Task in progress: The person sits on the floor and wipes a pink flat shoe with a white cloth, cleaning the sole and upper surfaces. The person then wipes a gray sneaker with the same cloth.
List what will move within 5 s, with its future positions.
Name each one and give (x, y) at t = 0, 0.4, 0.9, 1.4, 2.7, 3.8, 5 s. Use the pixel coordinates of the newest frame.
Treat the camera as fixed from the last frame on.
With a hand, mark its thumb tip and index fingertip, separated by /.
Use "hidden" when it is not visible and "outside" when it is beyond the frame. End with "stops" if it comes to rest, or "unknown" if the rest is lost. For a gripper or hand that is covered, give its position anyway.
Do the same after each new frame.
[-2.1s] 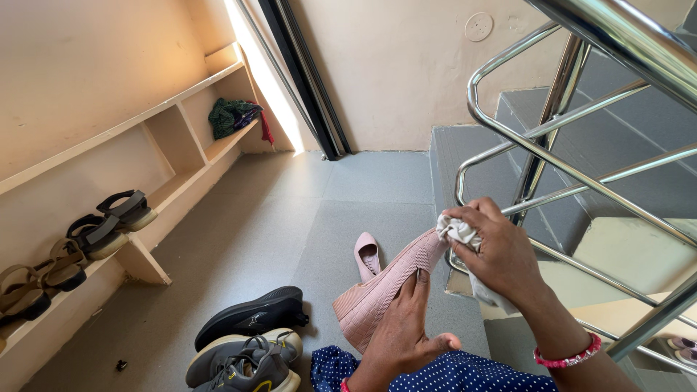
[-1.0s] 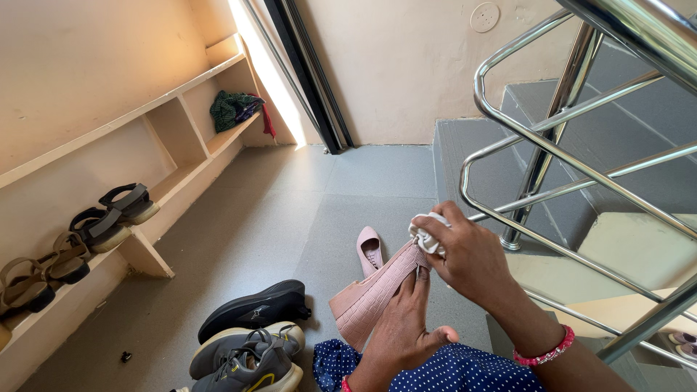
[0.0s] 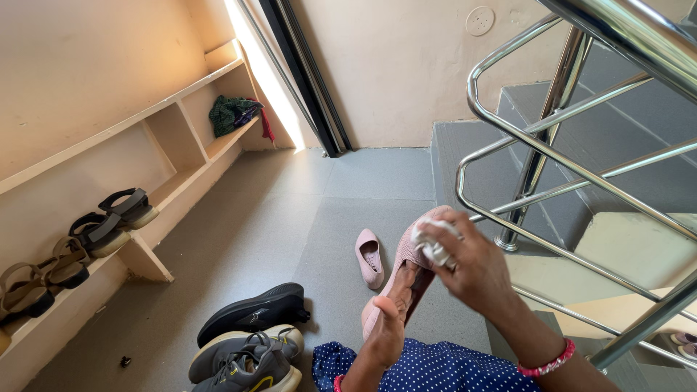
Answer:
pink knit flat shoe: (401, 274) (415, 278) (414, 283) (416, 283) (403, 282) (412, 290) (411, 288)
white cloth: (436, 245) (442, 239) (434, 258) (447, 246) (427, 264) (454, 269) (446, 269)
left hand: (374, 305)/(413, 263) (346, 288)/(420, 258) (334, 284)/(413, 255) (323, 284)/(404, 256) (310, 295)/(391, 252) (298, 298)/(384, 259) (296, 301)/(377, 255)
right hand: (424, 256)/(423, 229) (434, 254)/(432, 225) (427, 277)/(421, 247) (443, 261)/(440, 232) (421, 284)/(420, 255) (444, 275)/(442, 249) (436, 280)/(433, 251)

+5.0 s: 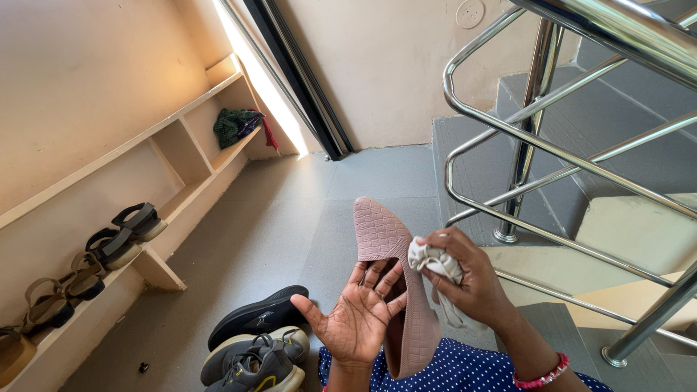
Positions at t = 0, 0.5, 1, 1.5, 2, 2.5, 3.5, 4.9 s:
pink knit flat shoe: (403, 283) (399, 274) (398, 264) (403, 267) stops
white cloth: (435, 262) (430, 248) (423, 231) (430, 249) (436, 256) (443, 258) (444, 245) (435, 253)
left hand: (292, 300)/(371, 254) (291, 294)/(370, 245) (291, 289)/(372, 236) (290, 285)/(368, 237) (290, 283)/(370, 239) (288, 283)/(369, 239) (291, 283)/(377, 240) (298, 288)/(381, 239)
right hand: (426, 274)/(421, 246) (421, 259)/(411, 231) (415, 248)/(410, 215) (423, 260)/(418, 227) (428, 265)/(422, 235) (437, 263)/(432, 236) (436, 251)/(431, 225) (427, 266)/(422, 232)

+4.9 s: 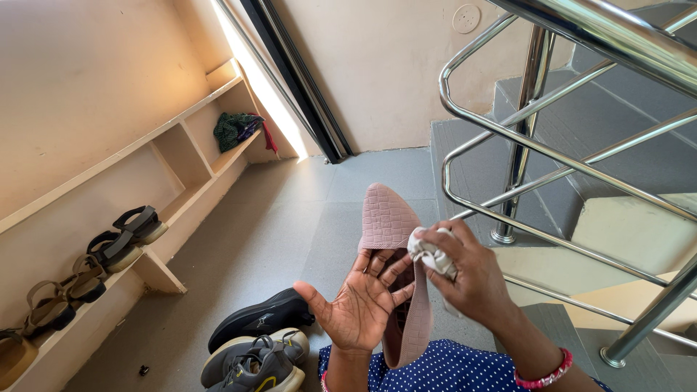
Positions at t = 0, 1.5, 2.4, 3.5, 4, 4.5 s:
white cloth: (432, 253) (437, 273) (427, 273) (435, 283) (436, 279) (427, 272)
left hand: (296, 287)/(379, 239) (287, 285)/(366, 241) (290, 286)/(367, 239) (283, 283)/(360, 234) stops
right hand: (425, 266)/(419, 232) (430, 285)/(419, 255) (423, 294)/(408, 259) (429, 302)/(416, 269) (428, 294)/(419, 265) (419, 285)/(413, 257)

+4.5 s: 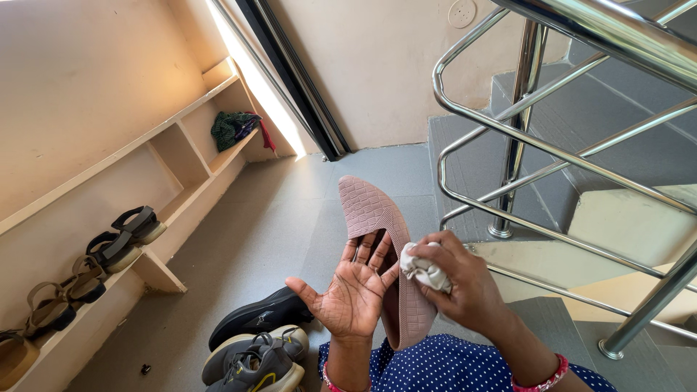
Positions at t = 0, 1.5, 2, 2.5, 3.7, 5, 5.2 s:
pink knit flat shoe: (394, 259) (402, 259) (405, 251) (397, 243) (373, 238) (365, 240) (368, 241)
white cloth: (425, 268) (450, 323) (469, 302) (446, 263) (435, 264) (414, 263) (405, 265)
left hand: (286, 282)/(358, 231) (376, 254)/(397, 246) (417, 293)/(416, 262) (418, 299)/(406, 250) (411, 298)/(397, 247) (404, 301)/(396, 253) (408, 301)/(408, 264)
right hand: (417, 281)/(410, 254) (436, 302)/(429, 301) (456, 280)/(457, 266) (445, 274)/(448, 249) (432, 274)/(429, 246) (411, 274)/(408, 246) (405, 282)/(399, 252)

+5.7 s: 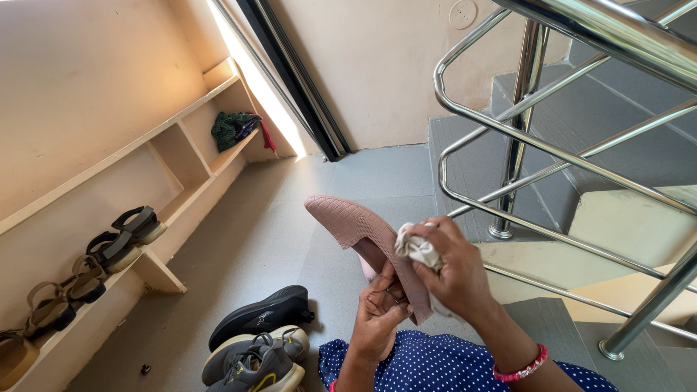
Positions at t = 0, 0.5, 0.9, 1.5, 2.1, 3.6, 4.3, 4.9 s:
white cloth: (418, 247) (411, 257) (407, 270) (422, 255) (416, 283) (427, 251) (444, 261) (422, 269)
left hand: (408, 308)/(403, 261) (411, 308)/(406, 263) (407, 303)/(403, 261) (398, 308)/(389, 250) (373, 317)/(380, 246) (366, 318)/(377, 246) (365, 315)/(376, 239) (374, 313)/(381, 243)
right hand: (415, 259)/(411, 232) (407, 268)/(402, 241) (404, 283)/(398, 256) (415, 276)/(413, 242) (409, 303)/(404, 275) (425, 272)/(412, 239) (442, 276)/(433, 244) (418, 288)/(413, 256)

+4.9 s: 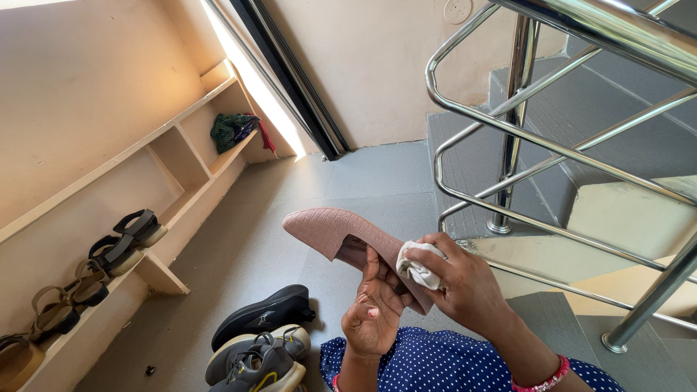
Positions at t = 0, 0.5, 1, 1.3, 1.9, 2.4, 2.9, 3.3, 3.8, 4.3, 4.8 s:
pink knit flat shoe: (363, 244) (359, 245) (357, 247) (366, 252) (374, 255) (373, 258) (382, 255) (388, 258) (376, 250) (379, 236) (372, 239)
white cloth: (419, 265) (412, 276) (424, 294) (441, 265) (420, 289) (439, 275) (429, 287) (440, 268) (428, 244) (422, 237) (412, 245)
left hand: (371, 310)/(378, 241) (369, 306)/(374, 239) (344, 298)/(359, 234) (344, 297)/(360, 235) (367, 273)/(404, 254) (358, 281)/(407, 256) (354, 286)/(406, 257) (329, 281)/(395, 252) (312, 271)/(379, 239) (305, 262)/(371, 224) (314, 264)/(378, 227)
right hand: (415, 285)/(409, 252) (407, 299)/(401, 266) (420, 312)/(408, 284) (436, 282)/(429, 248) (417, 306)/(407, 278) (433, 291)/(429, 259) (426, 306)/(418, 276) (438, 288)/(432, 253) (426, 252)/(416, 228) (424, 247)/(420, 219) (411, 258)/(403, 230)

